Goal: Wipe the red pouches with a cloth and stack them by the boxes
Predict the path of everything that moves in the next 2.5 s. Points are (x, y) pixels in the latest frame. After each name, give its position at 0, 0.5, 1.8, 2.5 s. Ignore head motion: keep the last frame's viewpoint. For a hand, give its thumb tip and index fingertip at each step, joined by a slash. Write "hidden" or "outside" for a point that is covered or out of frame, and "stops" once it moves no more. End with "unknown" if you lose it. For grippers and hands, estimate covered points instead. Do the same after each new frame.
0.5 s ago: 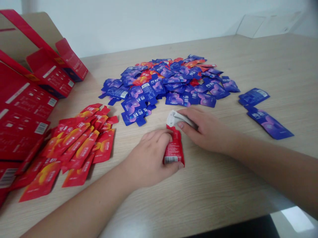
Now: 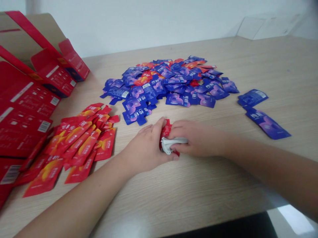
white folded cloth: (172, 143) (171, 120) (171, 144) (175, 113)
left hand: (177, 158)/(168, 119) (178, 156)/(164, 113) (179, 158)/(162, 113) (167, 151)/(175, 133)
right hand: (173, 147)/(169, 147) (170, 122)/(170, 119) (172, 146)/(169, 143) (174, 114)/(176, 112)

